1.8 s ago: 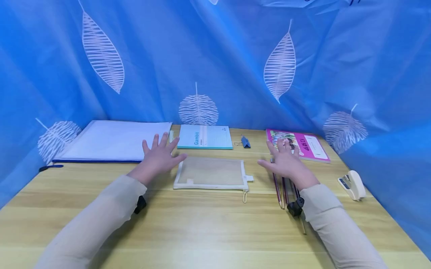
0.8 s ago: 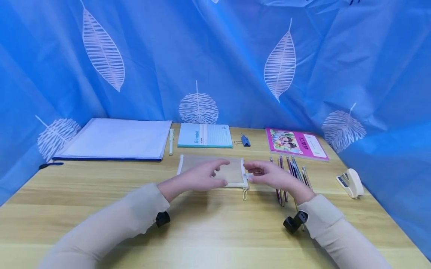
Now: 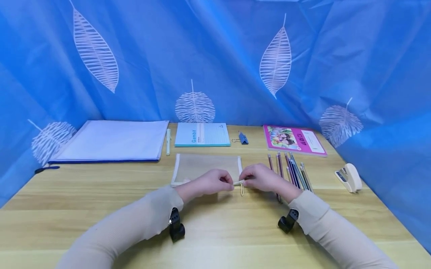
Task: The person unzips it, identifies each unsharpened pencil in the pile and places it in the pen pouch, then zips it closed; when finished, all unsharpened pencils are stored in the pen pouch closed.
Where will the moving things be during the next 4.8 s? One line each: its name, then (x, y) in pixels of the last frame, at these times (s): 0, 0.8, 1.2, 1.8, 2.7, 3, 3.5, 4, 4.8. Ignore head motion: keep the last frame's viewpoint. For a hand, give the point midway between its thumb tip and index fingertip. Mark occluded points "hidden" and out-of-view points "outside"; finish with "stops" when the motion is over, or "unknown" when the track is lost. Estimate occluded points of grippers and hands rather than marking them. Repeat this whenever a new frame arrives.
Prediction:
left hand: (233, 189) (237, 181) (237, 180) (227, 177) (165, 179) (192, 179) (192, 177) stops
right hand: (242, 185) (241, 175) (241, 174) (242, 175) (239, 177) (239, 177) (251, 169) (313, 180) (313, 182)

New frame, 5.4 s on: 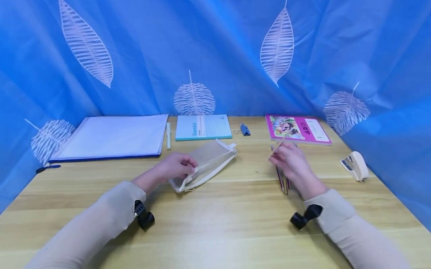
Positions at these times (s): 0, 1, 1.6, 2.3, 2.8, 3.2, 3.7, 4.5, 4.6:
yellow unsharpened pencil: (280, 143) (214, 167) (213, 169) hidden hidden hidden hidden hidden hidden
dark striped unsharpened pencil: (316, 178) (316, 178) (316, 178) (316, 178) (316, 178) (313, 188) (311, 186) (310, 173) (295, 158)
left hand: (195, 171) (203, 166) (203, 169) (200, 170) stops
right hand: (276, 148) (213, 169) (211, 173) (258, 153) (315, 167) (314, 177) (310, 177) (313, 164) (302, 154)

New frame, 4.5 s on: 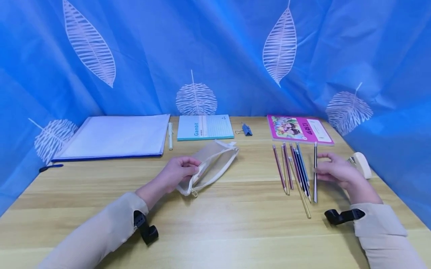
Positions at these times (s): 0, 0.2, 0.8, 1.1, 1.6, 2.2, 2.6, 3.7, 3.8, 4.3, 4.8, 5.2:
dark striped unsharpened pencil: (315, 173) (303, 157) (225, 169) (215, 170) hidden hidden hidden hidden hidden hidden hidden hidden
yellow unsharpened pencil: (300, 188) (300, 188) (300, 188) (300, 188) (300, 188) (301, 189) (298, 188) (240, 163) (232, 164) (214, 175) hidden hidden
right hand: (315, 164) (304, 154) (228, 165) (214, 171) (234, 164) (294, 170) (291, 173) (252, 151) (242, 154) (219, 165) (255, 150) (281, 156)

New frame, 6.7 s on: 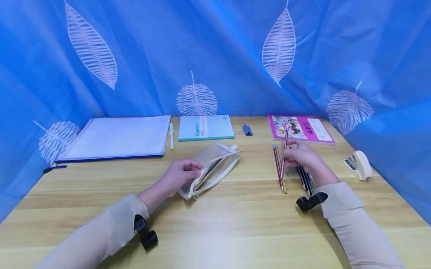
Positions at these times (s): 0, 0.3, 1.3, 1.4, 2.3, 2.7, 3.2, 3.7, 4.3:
red striped unsharpened pencil: (285, 151) (263, 156) (215, 176) (216, 174) (208, 176) (209, 175) (207, 174) (207, 173) (210, 173)
yellow unsharpened pencil: (281, 170) (281, 170) (281, 170) (281, 170) (281, 170) (282, 170) (285, 173) (268, 161) (225, 169)
right hand: (285, 151) (264, 154) (212, 176) (211, 176) (281, 159) (281, 164) (284, 163) (273, 152) (232, 165)

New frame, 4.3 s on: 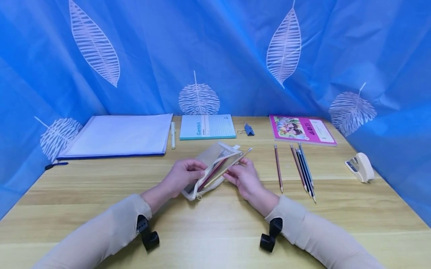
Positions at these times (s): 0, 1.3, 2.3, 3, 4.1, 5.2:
translucent mesh zipper pen pouch: (212, 167) (212, 164) (217, 160) (218, 160) (220, 157) (212, 165)
left hand: (205, 172) (204, 163) (205, 161) (207, 164) (203, 181) (183, 182)
right hand: (233, 165) (214, 179) (201, 185) (204, 182) (206, 174) (259, 155)

